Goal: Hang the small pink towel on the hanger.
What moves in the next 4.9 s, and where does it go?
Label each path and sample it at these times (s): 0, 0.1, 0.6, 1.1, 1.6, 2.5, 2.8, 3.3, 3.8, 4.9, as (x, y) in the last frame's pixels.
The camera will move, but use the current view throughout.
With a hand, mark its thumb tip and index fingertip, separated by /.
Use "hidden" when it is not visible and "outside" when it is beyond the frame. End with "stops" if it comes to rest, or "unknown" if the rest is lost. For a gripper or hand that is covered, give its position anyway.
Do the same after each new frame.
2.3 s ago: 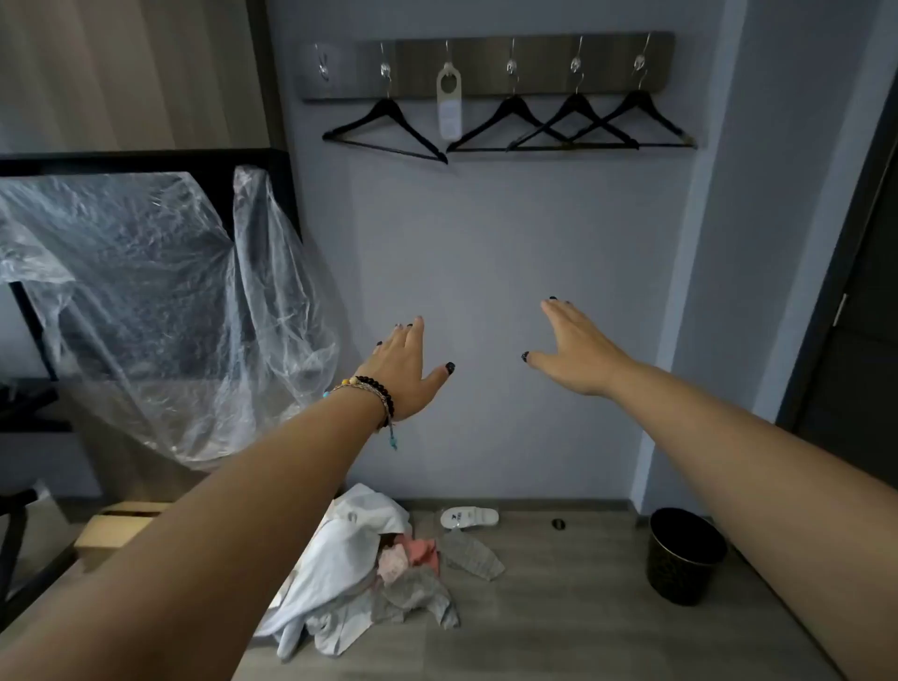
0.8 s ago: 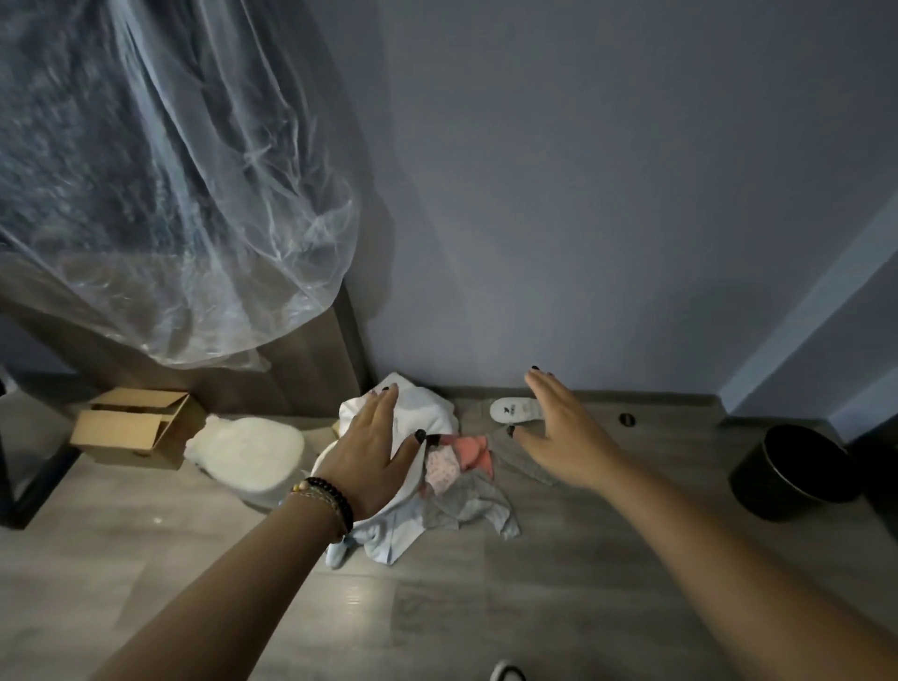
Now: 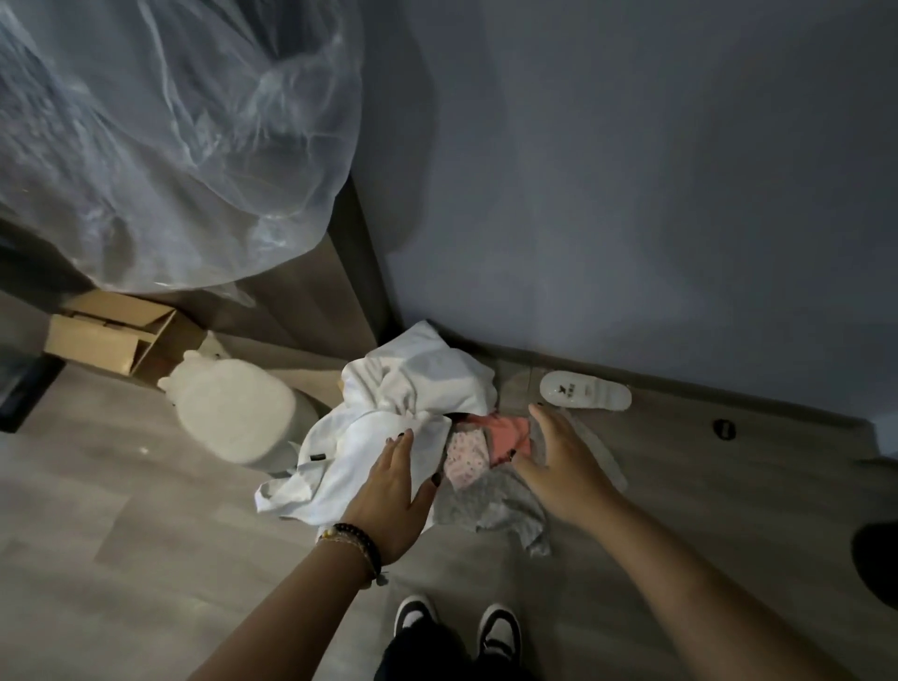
small pink dotted towel: (466, 456) (466, 456) (466, 456) (466, 456) (466, 456) (466, 456) (468, 463) (497, 451) (559, 420) hidden
small gray fluffy towel: (502, 508) (502, 508) (502, 508) (502, 508) (503, 502) (445, 435) (434, 443) (447, 439) (439, 440) hidden
left hand: (433, 469)/(406, 421) (427, 467)/(402, 425) (405, 438)/(390, 407) (476, 466)/(480, 445) (484, 475)/(487, 469) (450, 432)/(445, 424) (439, 437)/(436, 429) (456, 435)/(455, 421) (472, 406)/(459, 404) unknown
right hand: (511, 448)/(531, 397) (494, 448)/(510, 403) (464, 434)/(472, 407) (499, 449)/(507, 428) (519, 464)/(527, 444) (527, 458)/(526, 452) (478, 480)/(483, 474) (512, 443)/(512, 437) (582, 376)/(585, 395) unknown

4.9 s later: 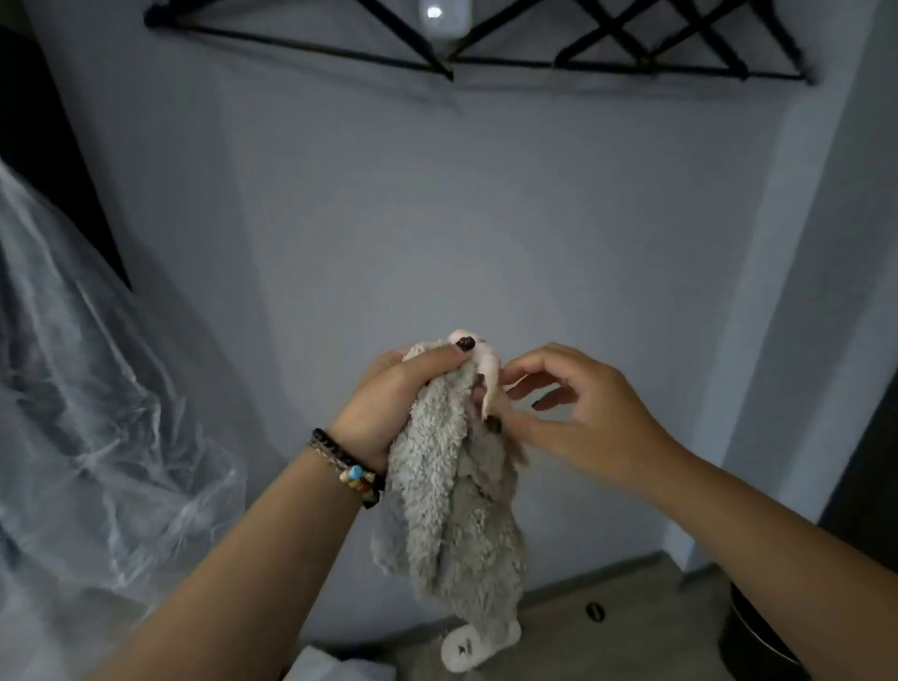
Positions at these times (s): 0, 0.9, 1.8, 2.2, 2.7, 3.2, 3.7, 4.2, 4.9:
small pink dotted towel: (485, 368) (805, 382) (742, 303) (724, 274) (698, 292) (708, 286) (717, 297) (712, 318) (744, 289)
small gray fluffy towel: (452, 491) (777, 433) (713, 340) (747, 315) (722, 311) (701, 306) (718, 291) (740, 276) (782, 251)
left hand: (468, 351)/(474, 366) (691, 379)/(732, 358) (703, 311)/(719, 307) (705, 279)/(711, 273) (674, 270)/(676, 280) (679, 276)/(676, 289) (678, 250)/(678, 262) (717, 243)/(712, 253) (753, 255)/(744, 247)
right hand: (492, 411)/(496, 389) (814, 321)/(813, 309) (766, 269)/(765, 259) (757, 242)/(737, 238) (724, 266)/(720, 266) (729, 265)/(738, 269) (740, 248)/(737, 250) (706, 262)/(695, 250) (725, 267)/(712, 249)

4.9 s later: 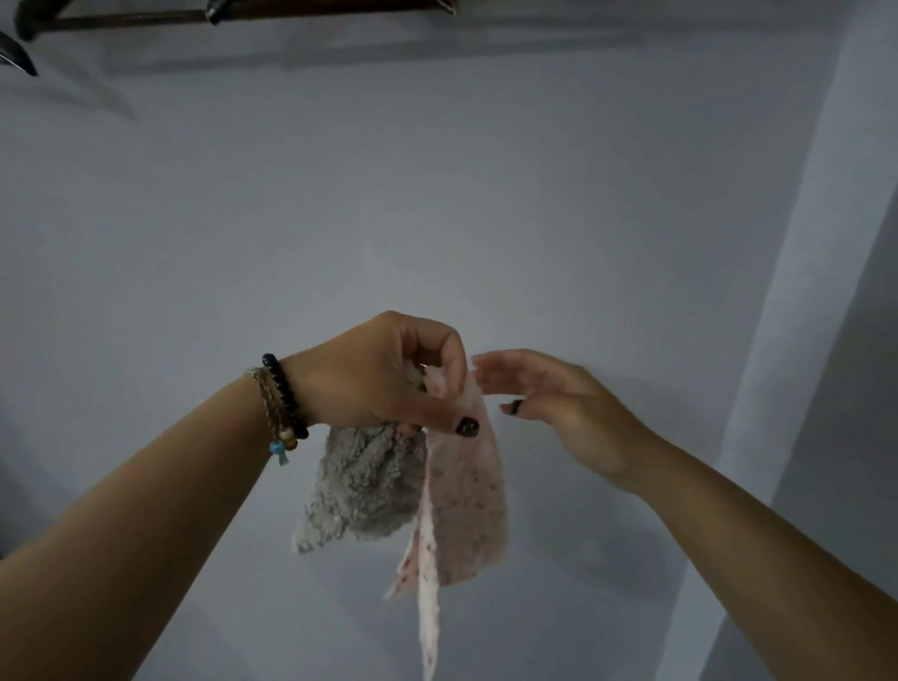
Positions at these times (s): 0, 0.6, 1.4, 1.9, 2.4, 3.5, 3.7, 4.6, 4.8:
small pink dotted towel: (460, 498) (422, 536) (481, 451) (525, 477) (551, 465) (537, 472) (515, 441) (681, 265) (725, 180)
small gray fluffy towel: (365, 484) (263, 497) (324, 506) (396, 522) (443, 514) (406, 474) (391, 454) (505, 316) (557, 256)
left hand: (475, 423)/(459, 399) (420, 408)/(424, 368) (355, 358)/(363, 390) (421, 372)/(426, 392) (496, 371)/(509, 377) (506, 351)/(517, 353) (490, 323)/(497, 327) (594, 102)/(597, 127) (650, 39)/(659, 53)
right hand: (508, 410)/(473, 371) (442, 437)/(437, 439) (565, 402)/(556, 396) (611, 419)/(548, 397) (547, 388)/(550, 393) (596, 386)/(615, 389) (611, 378)/(626, 378) (780, 74)/(763, 90) (815, 42)/(811, 9)

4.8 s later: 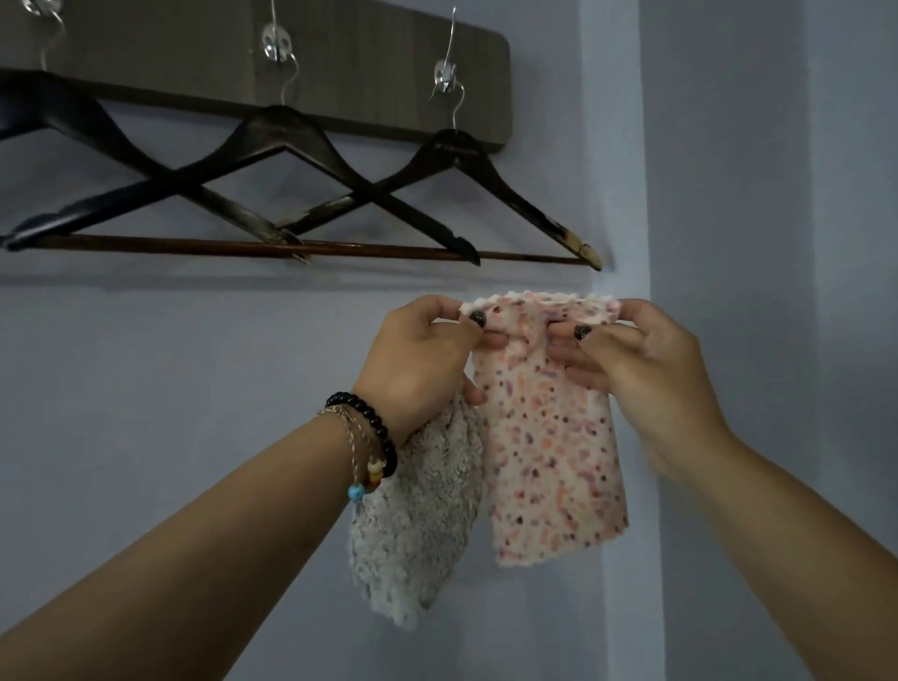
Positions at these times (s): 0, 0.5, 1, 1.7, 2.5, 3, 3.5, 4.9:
small pink dotted towel: (550, 428) (541, 291) (512, 313) (522, 319) (552, 274) (569, 254) (529, 283) (537, 304)
small gray fluffy towel: (417, 508) (451, 346) (435, 363) (421, 375) (330, 399) (311, 438) (295, 455) (518, 445)
dark wooden hanger with chipped ends: (452, 199) (452, 199) (447, 198) (458, 190) (494, 160) (513, 124) (458, 175) (457, 203)
dark wooden hanger: (269, 187) (269, 187) (269, 187) (288, 173) (275, 188) (297, 196) stops
left hand: (472, 322)/(481, 332) (522, 238)/(524, 210) (496, 268)/(494, 229) (493, 249)/(495, 223) (448, 298)/(408, 232) (408, 296)/(384, 257) (376, 314)/(362, 287) (511, 309)/(503, 321)
right hand: (582, 332)/(574, 313) (548, 266)/(559, 219) (518, 277)/(514, 249) (507, 264)/(506, 242) (543, 217)/(562, 225) (566, 198)/(580, 203) (516, 233)/(533, 242) (575, 321)/(595, 293)

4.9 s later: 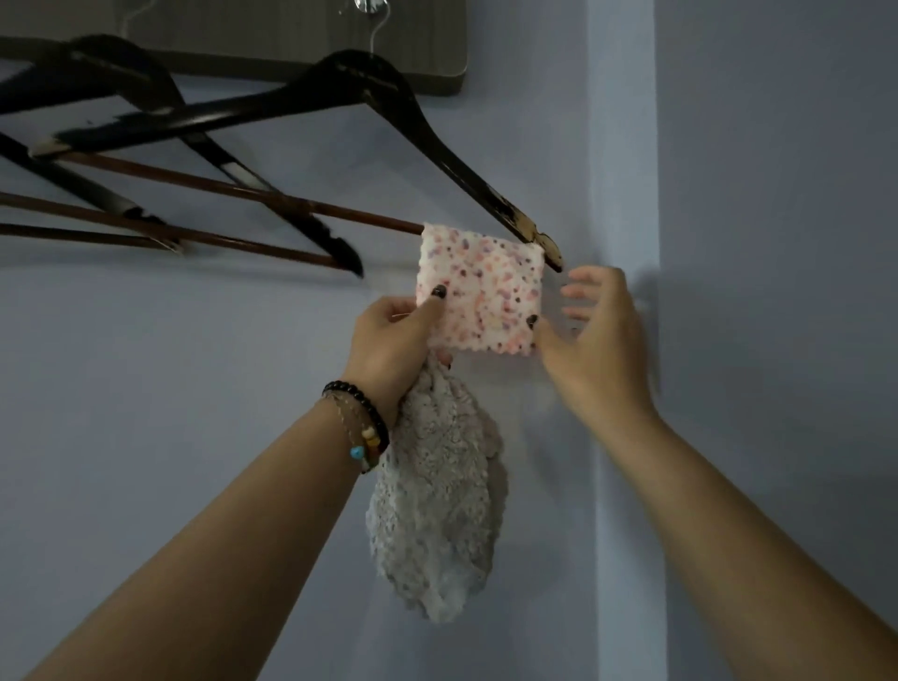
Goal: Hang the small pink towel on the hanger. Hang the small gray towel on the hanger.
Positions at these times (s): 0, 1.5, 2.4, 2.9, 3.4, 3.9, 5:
left hand: (439, 298)/(435, 315) outside unknown

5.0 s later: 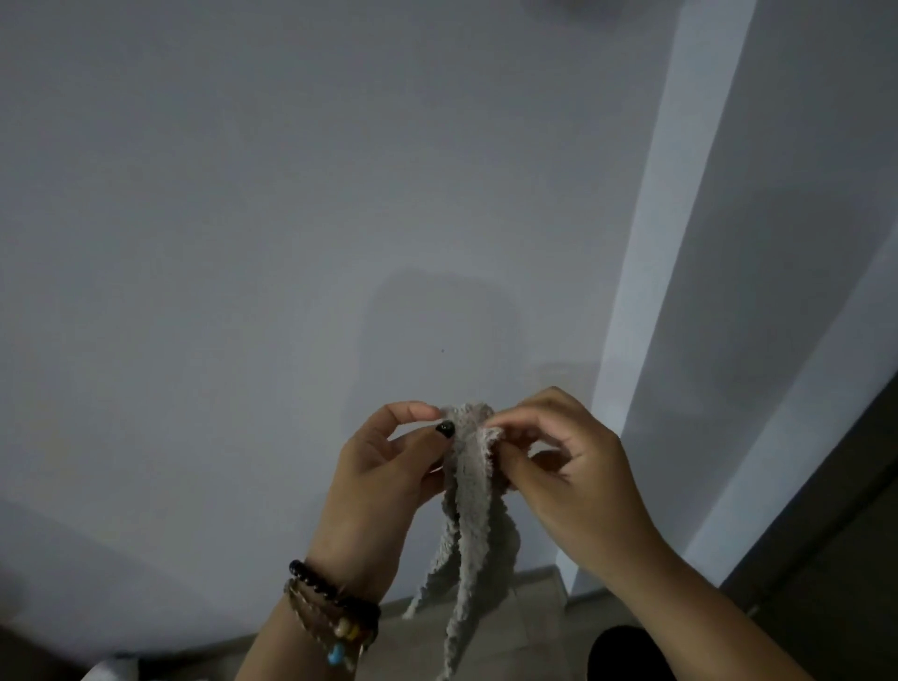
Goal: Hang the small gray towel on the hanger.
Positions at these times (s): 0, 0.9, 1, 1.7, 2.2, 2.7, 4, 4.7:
small gray fluffy towel: (473, 520) (510, 544) (494, 536) (506, 478) (435, 444) (443, 345) outside outside
left hand: (441, 433)/(446, 419) (458, 449)/(480, 422) (438, 438)/(465, 418) (388, 420)/(405, 408) (380, 280)/(398, 267) (418, 240)/(430, 218) outside outside
right hand: (490, 442)/(481, 432) (498, 445)/(512, 451) (507, 460)/(529, 472) (521, 397)/(536, 372) (499, 288)/(518, 243) (460, 219)/(481, 211) outside outside

